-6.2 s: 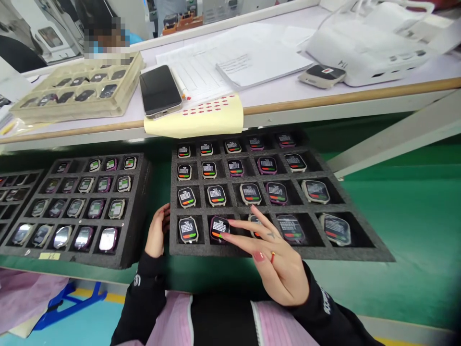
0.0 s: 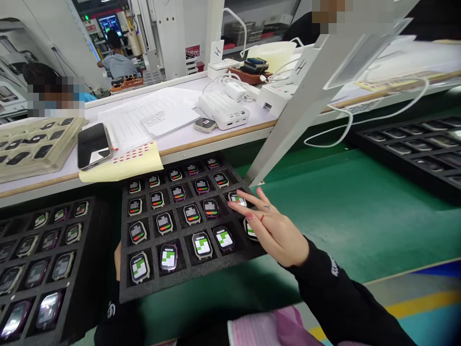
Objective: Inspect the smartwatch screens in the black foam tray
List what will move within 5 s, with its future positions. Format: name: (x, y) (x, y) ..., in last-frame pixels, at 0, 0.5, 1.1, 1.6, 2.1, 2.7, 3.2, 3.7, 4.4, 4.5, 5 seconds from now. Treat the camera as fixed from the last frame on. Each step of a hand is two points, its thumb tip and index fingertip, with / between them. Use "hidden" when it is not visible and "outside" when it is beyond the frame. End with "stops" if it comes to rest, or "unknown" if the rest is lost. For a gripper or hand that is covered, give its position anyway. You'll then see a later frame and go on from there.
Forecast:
right hand: (249, 216)/(227, 212) (213, 226)/(196, 219) (169, 238)/(156, 232) (162, 215)/(149, 211) (162, 210)/(152, 207) (186, 197)/(174, 194) (207, 183)/(201, 192) (216, 182)/(207, 192) (227, 183)/(219, 179) (226, 183)/(219, 174) (211, 175)/(201, 166)

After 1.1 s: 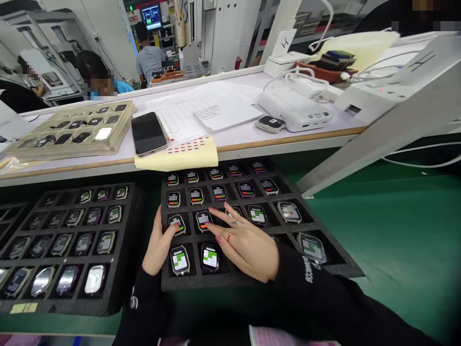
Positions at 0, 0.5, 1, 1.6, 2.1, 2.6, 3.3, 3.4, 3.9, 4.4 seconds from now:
left hand: (176, 221)/(166, 202) (173, 214)/(161, 198) (175, 213)/(176, 199) (173, 213)/(167, 195) (164, 210)/(160, 199) (165, 210)/(161, 198) (166, 209)/(161, 198) (165, 209)/(162, 198) (165, 211)/(163, 202) (164, 212)/(166, 202)
right hand: (221, 236)/(202, 227) (223, 211)/(202, 204) (209, 205)/(194, 200) (238, 196)/(220, 190) (264, 185)/(249, 194) (278, 186)/(258, 194) (285, 189)/(270, 183) (284, 188)/(272, 177) (267, 177)/(252, 165) (238, 201)/(220, 189)

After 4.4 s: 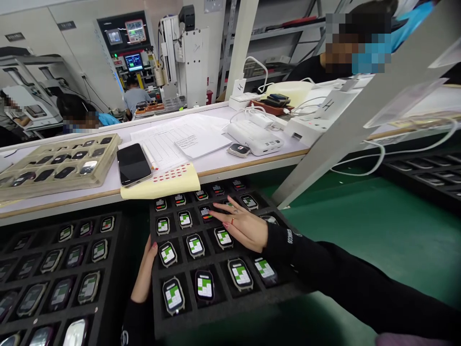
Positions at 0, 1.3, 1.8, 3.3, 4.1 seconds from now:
right hand: (225, 222)/(207, 212) (222, 198)/(214, 193) (203, 204)/(196, 199) (189, 204)/(183, 199) (247, 188)/(237, 184)

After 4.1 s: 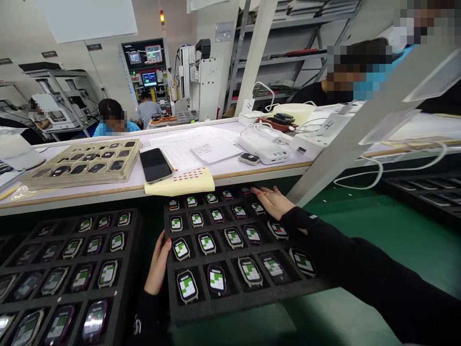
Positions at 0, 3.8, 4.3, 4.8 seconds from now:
left hand: (168, 237)/(167, 229) (171, 243)/(169, 234) (171, 254)/(170, 245) (176, 288)/(176, 275)

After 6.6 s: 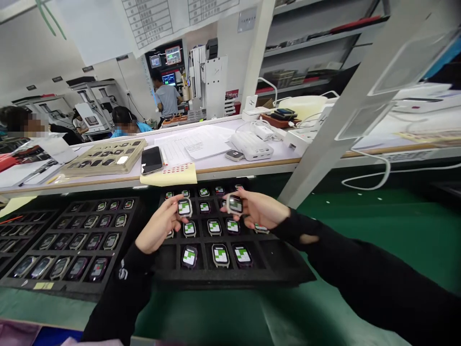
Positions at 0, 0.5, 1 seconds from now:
silver-cased smartwatch: (184, 207) (190, 206) (199, 210)
silver-cased smartwatch: (235, 204) (210, 205) (212, 207)
left hand: (180, 203)/(184, 197) (186, 198)/(190, 196) (197, 208)/(199, 200)
right hand: (235, 189)/(225, 199) (208, 196)/(204, 198) (205, 206)/(205, 201)

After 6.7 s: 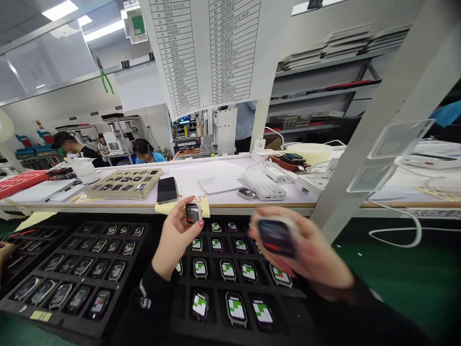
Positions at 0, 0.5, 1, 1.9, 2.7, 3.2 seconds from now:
silver-cased smartwatch: (192, 212) (200, 228) (205, 231) (204, 229) stops
silver-cased smartwatch: (277, 237) (219, 228) (224, 227) (221, 229) stops
left hand: (204, 225)/(193, 201) (208, 234)/(202, 220) (205, 230)/(206, 222) (212, 237)/(205, 221) stops
right hand: (262, 230)/(238, 211) (217, 238)/(213, 221) (219, 227)/(216, 223) (226, 219)/(214, 223) (219, 237)/(213, 222) (220, 239)/(213, 222)

